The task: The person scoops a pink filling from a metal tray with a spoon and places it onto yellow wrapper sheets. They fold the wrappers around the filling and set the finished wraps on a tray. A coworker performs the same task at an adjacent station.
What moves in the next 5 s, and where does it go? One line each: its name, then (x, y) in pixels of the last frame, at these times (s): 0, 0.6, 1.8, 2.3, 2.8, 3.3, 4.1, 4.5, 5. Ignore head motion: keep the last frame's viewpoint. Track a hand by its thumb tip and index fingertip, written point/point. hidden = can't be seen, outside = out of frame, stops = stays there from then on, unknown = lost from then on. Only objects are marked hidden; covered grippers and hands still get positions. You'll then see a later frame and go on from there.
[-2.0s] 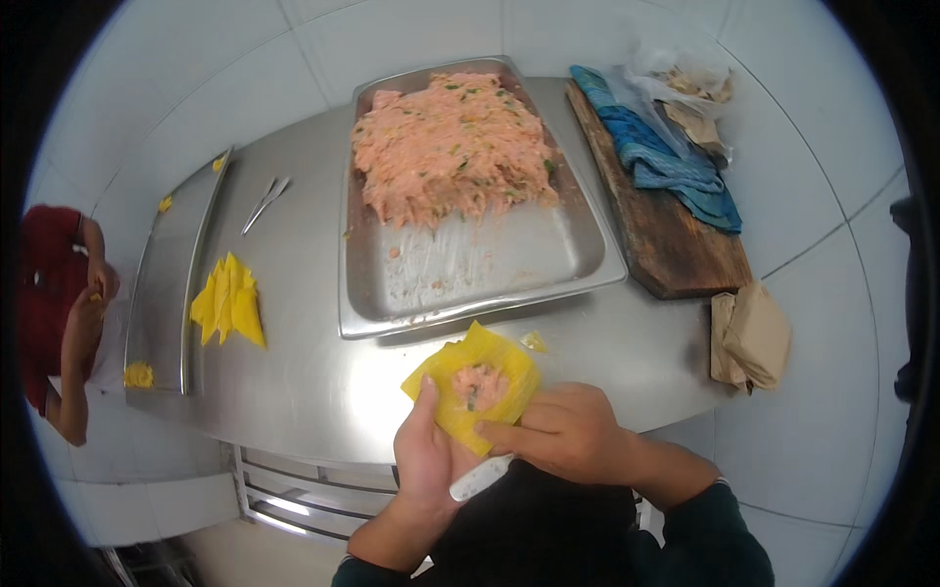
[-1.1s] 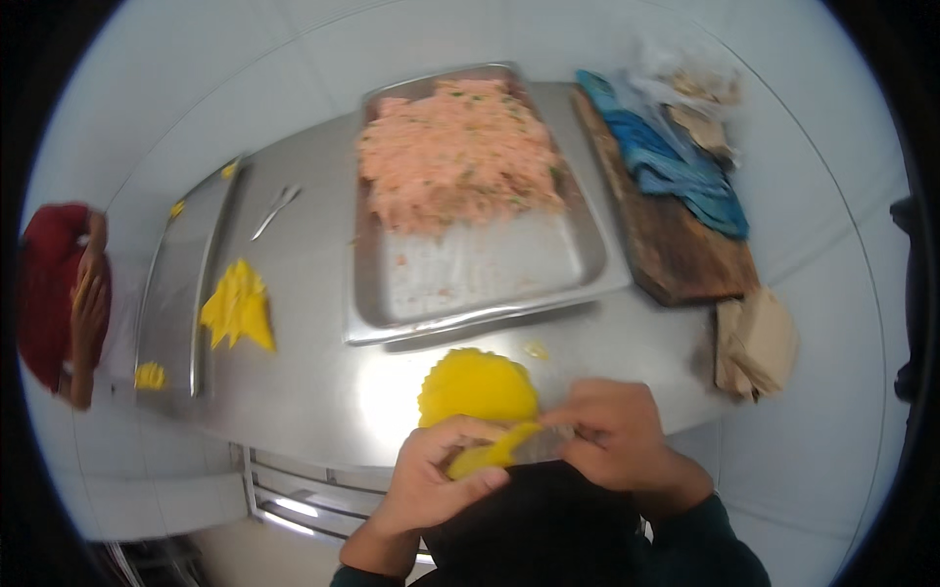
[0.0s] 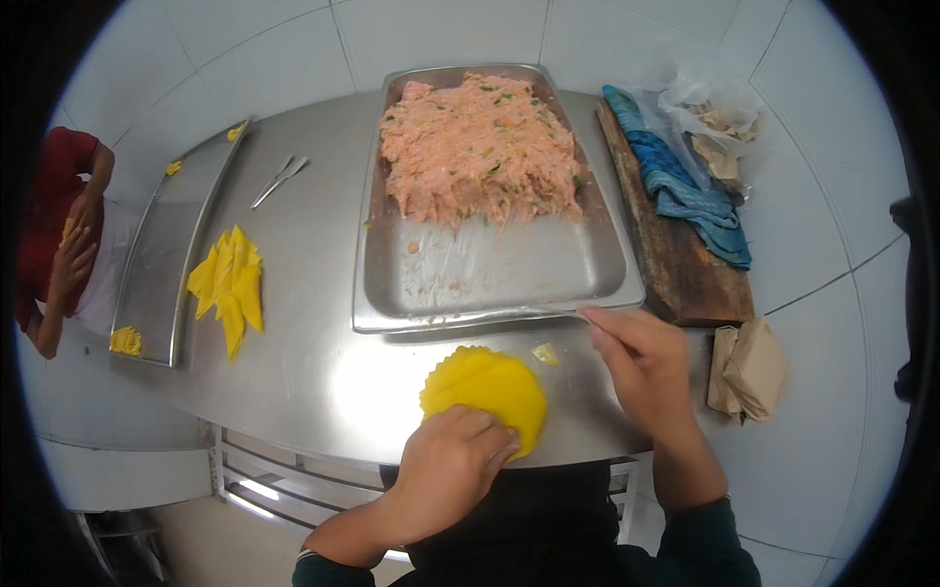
flat metal spoon: (558, 311) (543, 189) (495, 353) (514, 386) (481, 470) (545, 396) (549, 307) (472, 190) (484, 213)
yellow wrapper sheet: (485, 402) (490, 401) (456, 362) (442, 377) (477, 392) (486, 413) (271, 322) (243, 304) (243, 304)
left hand: (510, 458)/(510, 437) (504, 447)/(508, 432) (401, 365)/(441, 324) (392, 374)/(426, 342) (431, 384)/(477, 364) (515, 440)/(510, 399) (317, 366)/(309, 339) (516, 458)/(517, 421) (494, 416)/(502, 402)
right hand: (598, 332)/(586, 306) (569, 203)/(553, 189) (534, 375)/(511, 339) (564, 419)/(537, 387) (532, 450)/(507, 427) (540, 413)/(553, 395) (573, 362)/(559, 324) (507, 206)/(489, 187) (509, 220)/(490, 209)

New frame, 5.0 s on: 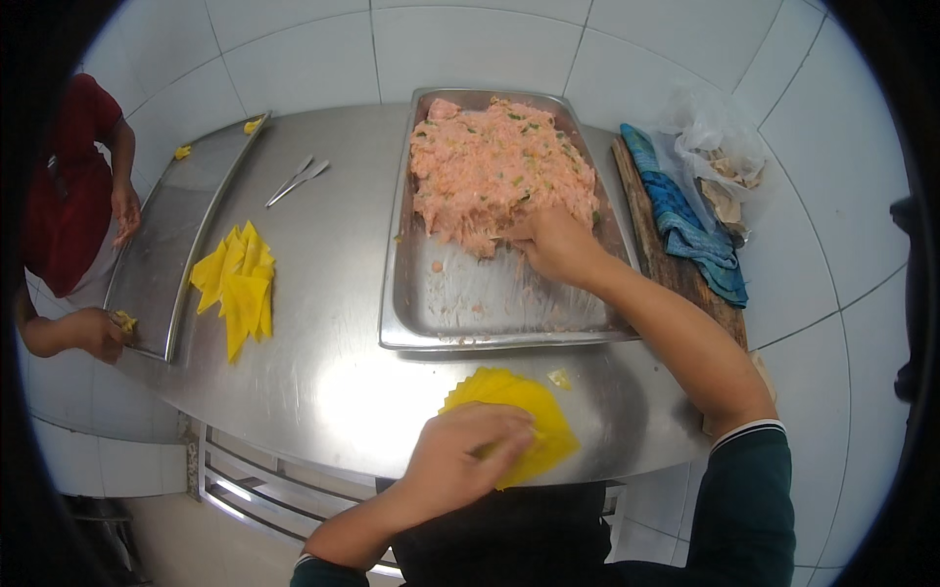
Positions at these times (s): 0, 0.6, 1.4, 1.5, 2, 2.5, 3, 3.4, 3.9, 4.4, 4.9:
flat metal spoon: (502, 239) (512, 262) (571, 386) (550, 400) (532, 447) (544, 461) (555, 438) (574, 365) (514, 206) (546, 242) (532, 269)
yellow wrapper sheet: (514, 433) (453, 425) (485, 402) (485, 402) (463, 404) (489, 432) (491, 458) (301, 327) (285, 304) stops
yellow wrapper sheet: hidden hidden hidden hidden hidden hidden hidden (526, 415) (516, 411) (464, 435) (411, 445)
left hand: (512, 437)/(520, 423) (436, 417)/(432, 412) (461, 393)/(488, 361) (446, 384)/(491, 363) (415, 381)/(466, 360) (485, 436)/(514, 402) (527, 472)/(526, 443) (328, 373)/(320, 355) (525, 443)/(528, 420) (446, 417)/(439, 422) (389, 403)/(396, 403)
right hand: (526, 249)/(508, 236) (535, 267)/(523, 261) (594, 405)/(577, 378) (588, 424)/(572, 397) (565, 457)/(551, 429) (551, 449)/(555, 424) (554, 452)/(561, 436) (595, 401)/(587, 367) (552, 227)/(535, 209) (571, 251)/(557, 240) (559, 271)/(549, 264)

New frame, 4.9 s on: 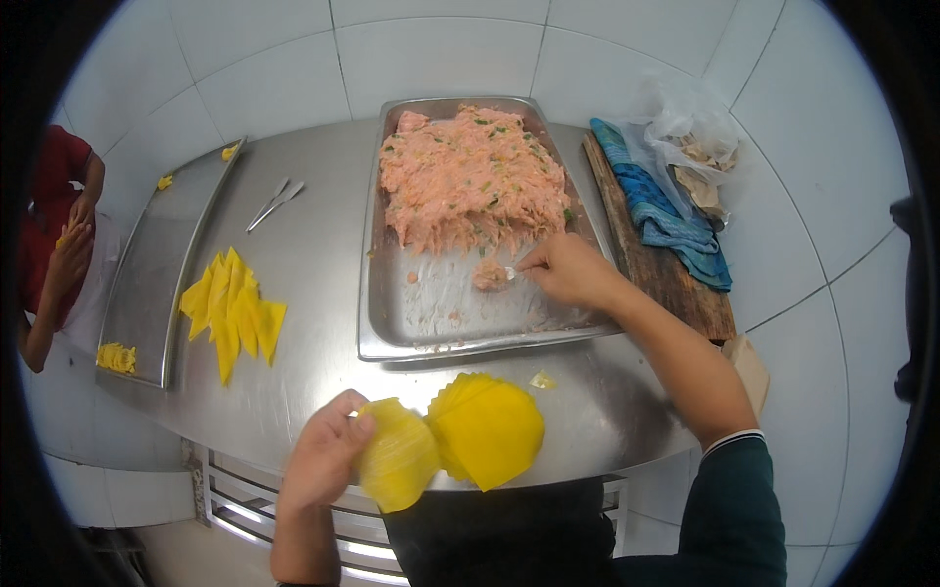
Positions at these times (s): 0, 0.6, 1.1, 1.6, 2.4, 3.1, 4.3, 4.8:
flat metal spoon: (507, 273) (486, 429) (521, 517) (526, 418) (559, 398) (589, 444) (593, 365) (521, 235)
yellow wrapper sheet: (394, 453) (467, 432) (487, 458) (513, 467) (490, 469) (512, 461) (250, 323) (250, 323)
yellow wrapper sheet: hidden hidden hidden hidden hidden (486, 414) (499, 434) (387, 385)
left hand: (372, 415)/(379, 414) (416, 409)/(462, 392) (450, 418)/(485, 416) (512, 480)/(545, 466) (505, 478)/(503, 452) (510, 467)/(515, 451) (484, 445)/(479, 445) (328, 374)/(368, 353)
right hand: (534, 272)/(523, 266) (543, 439)/(512, 421) (550, 475)/(523, 469) (525, 465)/(533, 433) (554, 456)/(552, 459) (528, 472)/(529, 450) (612, 395)/(597, 368) (561, 260)/(545, 238)

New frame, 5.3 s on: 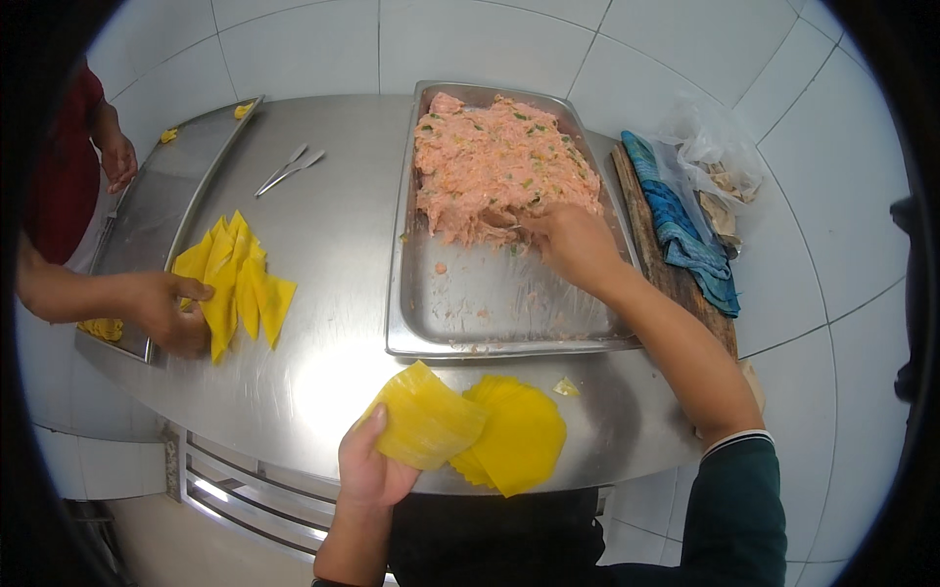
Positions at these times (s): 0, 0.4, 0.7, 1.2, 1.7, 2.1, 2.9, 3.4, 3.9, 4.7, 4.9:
flat metal spoon: (510, 223) (517, 221) (530, 263) (494, 421) (501, 424) (515, 517) (580, 451) hidden hidden hidden hidden
yellow wrapper sheet: (423, 417) (421, 422) (418, 424) (477, 418) (460, 417) (488, 433) (504, 469) (262, 331) stops
yellow wrapper sheet: hidden hidden hidden hidden hidden hidden hidden (515, 444) (499, 439) (522, 416) (523, 418)
left hand: (375, 408)/(412, 378) (392, 442)/(417, 380) (390, 437)/(412, 389) (421, 404)/(467, 378) (425, 400)/(470, 371) (449, 409)/(490, 388) (551, 493)/(547, 455) (552, 463)/(549, 439) (541, 471)/(529, 455) (545, 463)/(535, 453) (551, 454)/(541, 442)
right hand: (547, 240)/(527, 225) (553, 240)/(539, 229) (551, 271)/(539, 260) (551, 441)/(526, 419) (560, 449)/(541, 425) (550, 476)/(533, 468) (564, 466)/(568, 453) (592, 444)/(585, 419) (563, 446)/(560, 423) (649, 385)/(641, 375) (651, 380)/(642, 370)

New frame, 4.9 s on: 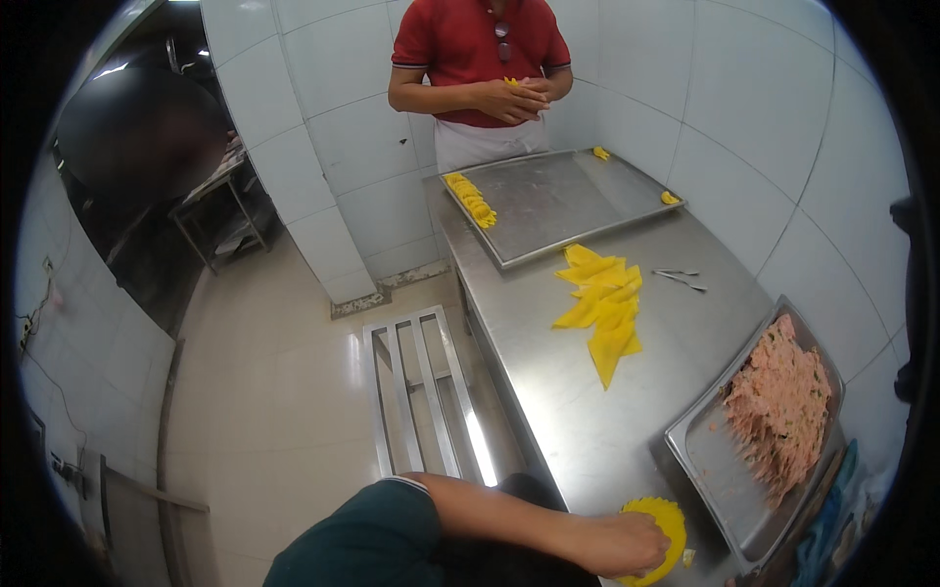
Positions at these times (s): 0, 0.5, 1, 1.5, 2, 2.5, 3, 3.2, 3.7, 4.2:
flat metal spoon: hidden (750, 551) (755, 406) (738, 436) (736, 421) (743, 427) (662, 497) (636, 520) outside (667, 577)
yellow wrapper sheet: (654, 539) (611, 475) (606, 493) (605, 496) (608, 494) (606, 483) (626, 502) (612, 508) (604, 534) (591, 544)
left hand: (637, 574)/(641, 563) (620, 437)/(648, 449) (606, 467)/(632, 469) (598, 484)/(630, 471) (606, 463)/(632, 471) (605, 455)/(635, 459) (629, 460)/(657, 469) (627, 470)/(655, 484) (657, 506)/(668, 524) (636, 579)/(657, 554)
right hand: outside/(724, 583) (734, 579)/(747, 564) (761, 441)/(763, 418) (749, 454)/(745, 440) (744, 445)/(742, 429) (747, 452)/(747, 438) (677, 541)/(688, 506) (641, 567)/(658, 532) (624, 580)/(648, 563) (648, 580)/(659, 578)

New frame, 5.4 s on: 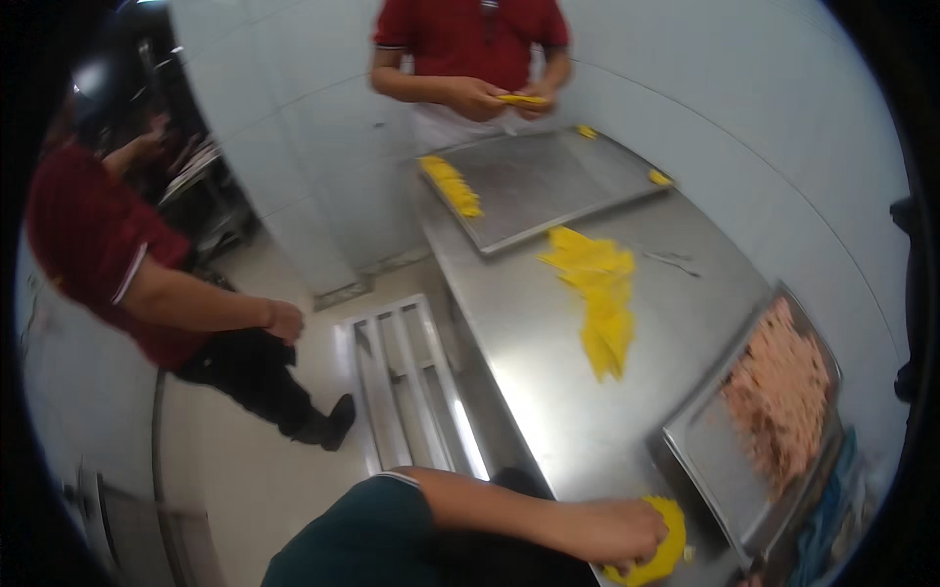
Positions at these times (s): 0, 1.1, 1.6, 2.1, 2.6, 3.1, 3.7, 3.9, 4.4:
flat metal spoon: hidden (753, 387) (749, 401) (723, 423) (647, 499) (660, 514) (649, 567) (694, 554) (682, 558)
yellow wrapper sheet: (654, 540) (610, 467) (615, 471) (618, 470) (642, 490) (635, 482) (657, 532) (663, 531) (649, 539)
left hand: (629, 575)/(638, 558) (601, 435)/(626, 444) (606, 438)/(632, 449) (613, 438)/(636, 447) (635, 454)/(659, 463) (628, 443)/(656, 451) (656, 505)/(671, 510) (652, 560)/(668, 527) (647, 556)/(664, 532)
right hand: (741, 582)/(743, 575) (763, 422)/(763, 395) (754, 425)/(752, 411) (733, 442)/(729, 432) (654, 545)/(667, 510) (662, 554)/(679, 526) (654, 565)/(681, 551) (679, 553)/(690, 549) (672, 555)/(673, 551)

